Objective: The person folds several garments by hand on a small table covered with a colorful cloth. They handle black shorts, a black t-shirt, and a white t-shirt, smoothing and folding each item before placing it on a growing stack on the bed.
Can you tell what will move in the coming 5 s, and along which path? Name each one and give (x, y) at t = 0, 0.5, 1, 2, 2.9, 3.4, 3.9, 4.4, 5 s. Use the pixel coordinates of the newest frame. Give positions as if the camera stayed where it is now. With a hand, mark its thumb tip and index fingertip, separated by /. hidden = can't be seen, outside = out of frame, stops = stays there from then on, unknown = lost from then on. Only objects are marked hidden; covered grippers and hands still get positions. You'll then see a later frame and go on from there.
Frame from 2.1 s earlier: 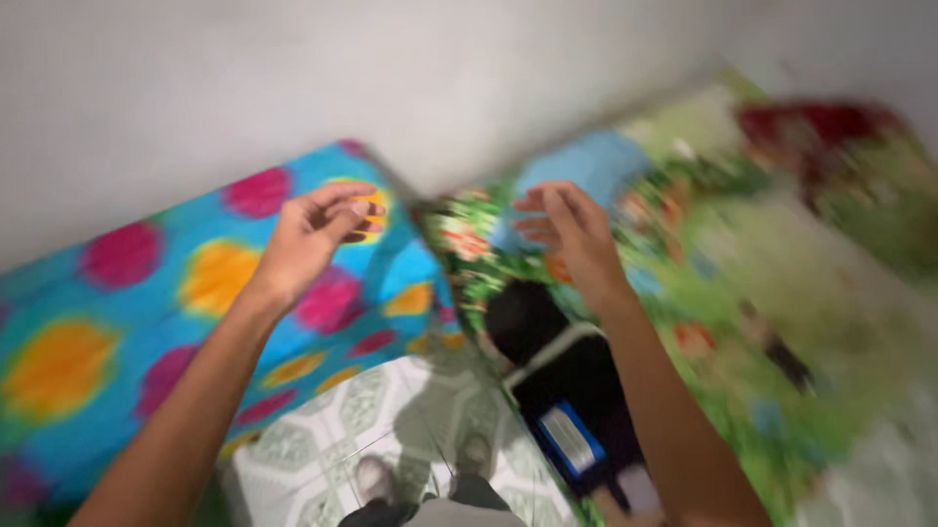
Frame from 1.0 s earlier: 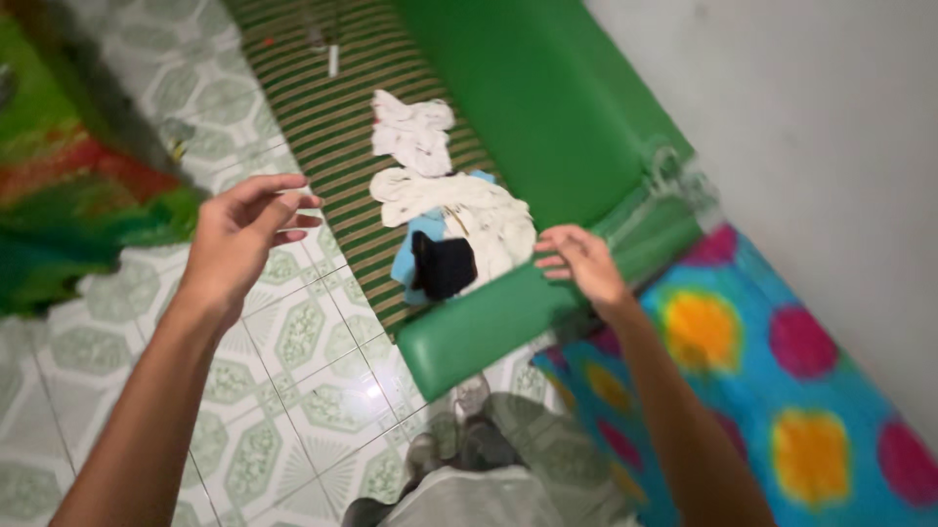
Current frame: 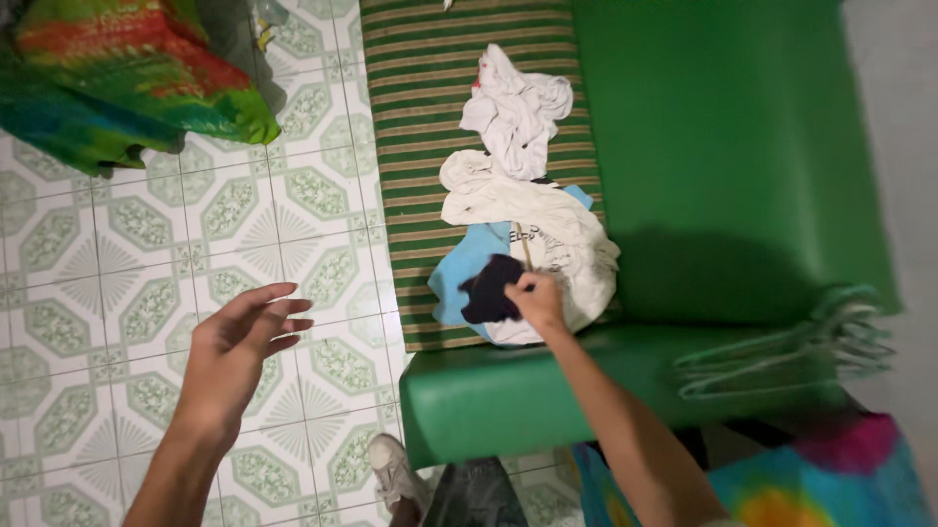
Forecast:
black briefs with orange and gray waistband: (492, 290) (632, 479) outside hidden outside outside outside outside outside
left hand: (280, 305)/(295, 290) (465, 378)/(488, 353) outside unknown
right hand: (505, 290)/(513, 293) (680, 393)/(642, 346) outside unknown

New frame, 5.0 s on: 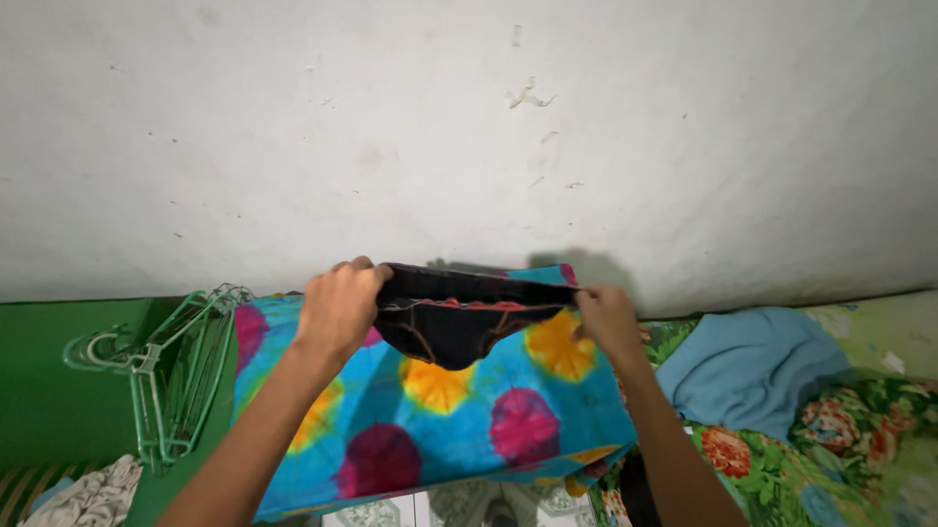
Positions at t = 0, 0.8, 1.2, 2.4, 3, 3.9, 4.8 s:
black briefs with orange and gray waistband: (463, 312) (461, 334) (457, 321) (486, 340) (430, 280) (425, 350) (403, 351)
left hand: (365, 291)/(387, 275) (351, 277)/(363, 279) (362, 276)/(364, 293) (386, 345)/(380, 348) (349, 238)/(359, 248) (397, 405)/(382, 417) (350, 416)/(348, 426)
right hand: (580, 293)/(574, 303) (585, 313)/(575, 299) (582, 322)/(565, 305) (583, 253)/(585, 260) (489, 366)/(481, 355) (480, 362)/(494, 356) (469, 374)/(479, 375)

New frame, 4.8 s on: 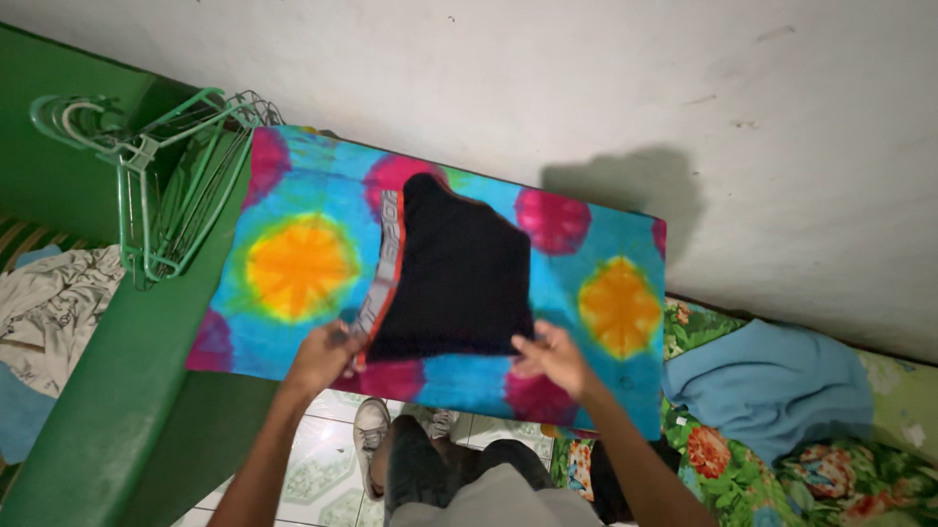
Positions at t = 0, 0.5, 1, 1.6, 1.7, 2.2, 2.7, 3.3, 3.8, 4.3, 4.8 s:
black briefs with orange and gray waistband: (447, 275) (454, 270) (452, 265) (448, 252) (448, 252) (448, 252) (448, 252) (437, 270) (435, 277) (434, 288) (444, 280)
left hand: (365, 333)/(358, 340) (404, 199)/(390, 196) (416, 159)/(387, 129) (391, 303)/(372, 261) (384, 307)/(366, 267) (444, 216)/(437, 179) (415, 237)/(407, 199) (360, 325)/(333, 335) (334, 313)/(343, 309) (342, 317)/(330, 318) (398, 182)/(388, 168)
right hand: (520, 336)/(526, 334) (525, 240)/(545, 222) (545, 230)/(559, 226) (472, 291)/(498, 254) (482, 292)/(509, 256) (445, 235)/(457, 199) (507, 241)/(523, 212) (490, 329)/(508, 331) (530, 329)/(527, 318) (521, 320)/(526, 321) (520, 251)/(522, 251)

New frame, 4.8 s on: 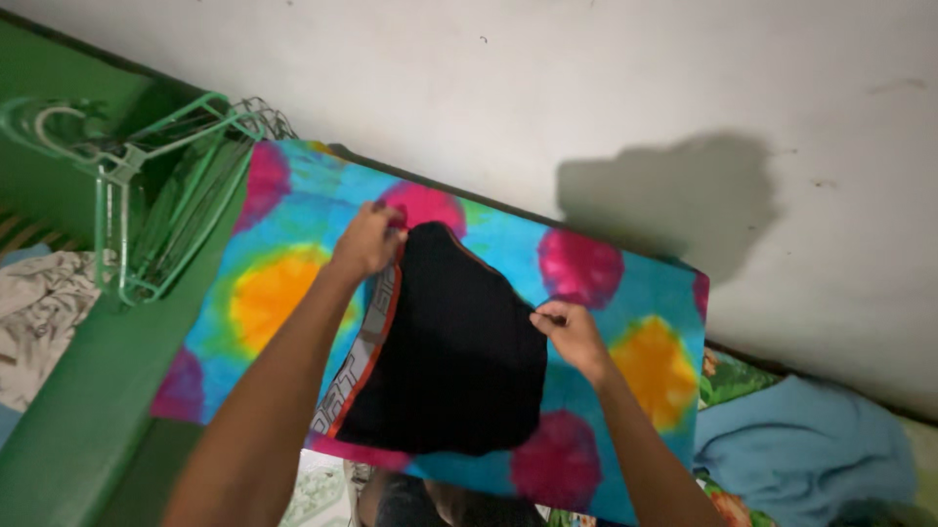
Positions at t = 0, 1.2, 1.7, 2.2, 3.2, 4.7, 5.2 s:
black briefs with orange and gray waistband: (447, 348) (441, 358) (449, 335) (468, 291) (462, 291) (455, 313) (456, 327)
left hand: (403, 235)/(394, 218) (329, 418)/(340, 402) (341, 365)/(339, 350) (401, 227)/(393, 236) (405, 275)/(383, 266) (381, 291)/(350, 251) (377, 333)/(371, 319)
right hand: (534, 317)/(536, 316) (535, 433)/(537, 419) (554, 405)/(554, 399) (565, 311)/(559, 320) (545, 313)/(552, 323) (554, 344)/(581, 324) (550, 356)/(547, 351)

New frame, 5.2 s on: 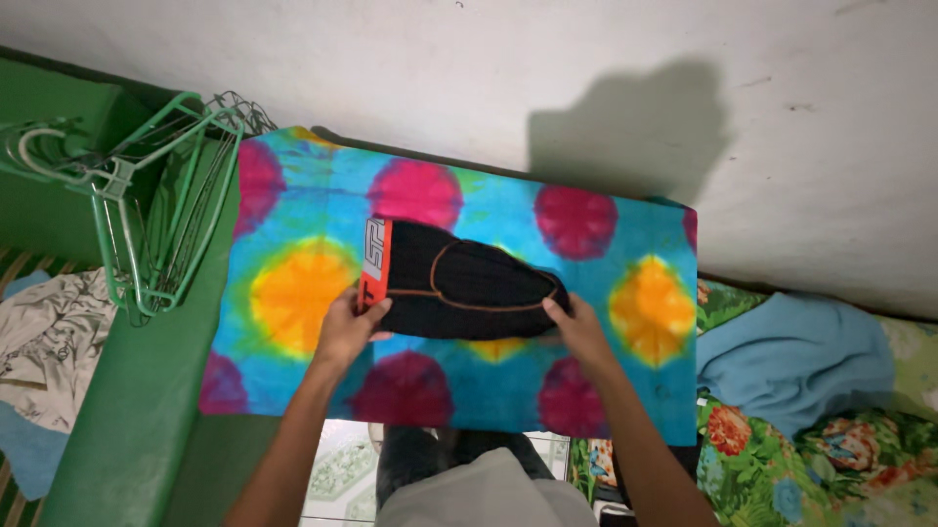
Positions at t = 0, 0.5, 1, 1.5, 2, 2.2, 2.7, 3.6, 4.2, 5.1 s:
black briefs with orange and gray waistband: (459, 285) (454, 288) (460, 286) (457, 283) (451, 286) (452, 288) (455, 289) (452, 290) (457, 263) (444, 287)
left hand: (387, 299)/(379, 287) (446, 316)/(436, 268) (393, 235)/(393, 200) (395, 236)/(393, 224) (397, 247)/(393, 225) (393, 244)/(390, 227) (387, 257)/(381, 232) (354, 324)/(375, 302) (371, 247)/(366, 236) (377, 264)/(381, 245)
right hand: (548, 302)/(545, 298) (534, 307)/(533, 307) (544, 291)/(568, 273) (535, 282)/(544, 274) (522, 297)/(533, 287) (526, 300)/(537, 287) (527, 301)/(544, 285) (531, 347)/(531, 327) (548, 278)/(553, 273) (530, 292)/(543, 275)

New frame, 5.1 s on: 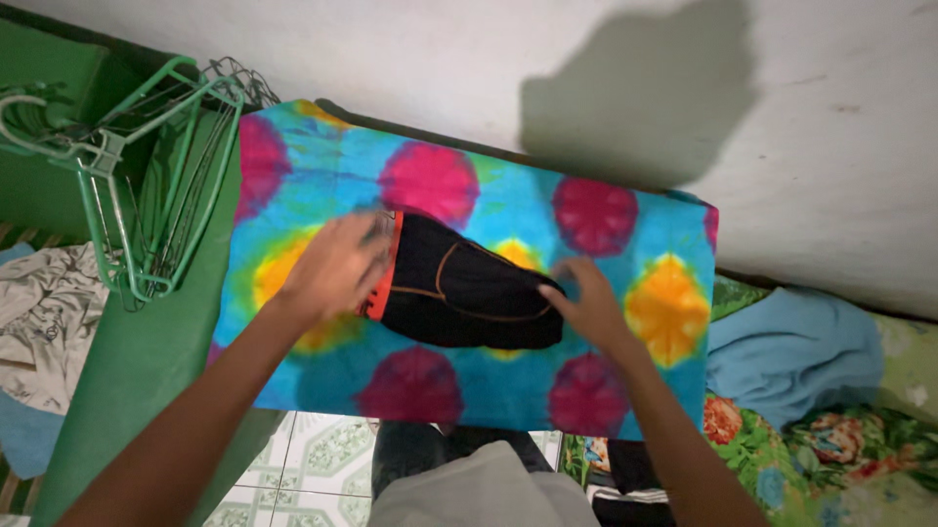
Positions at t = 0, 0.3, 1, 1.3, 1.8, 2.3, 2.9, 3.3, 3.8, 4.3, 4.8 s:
black briefs with orange and gray waistband: (456, 288) (457, 286) (458, 304) (453, 309) (470, 314) (470, 314) (433, 310) (406, 314) (413, 308) (478, 337) outside
left hand: (384, 265)/(388, 245) (395, 237)/(393, 214) (369, 317)/(382, 305) (393, 335)/(379, 299) (434, 319)/(432, 267) (422, 315)/(414, 265) (369, 306)/(361, 266) (332, 302)/(352, 291) (344, 280)/(360, 292) (396, 309)/(404, 279) outside/(760, 497)
right hand: (545, 292)/(560, 274) (531, 300)/(536, 280) (553, 332)/(549, 316) (543, 349)/(539, 329) (447, 330)/(462, 282) (567, 328)/(593, 300) (485, 294)/(505, 275) (352, 345)/(387, 277) (382, 322)/(380, 280) (504, 316)/(494, 280) outside/(739, 483)

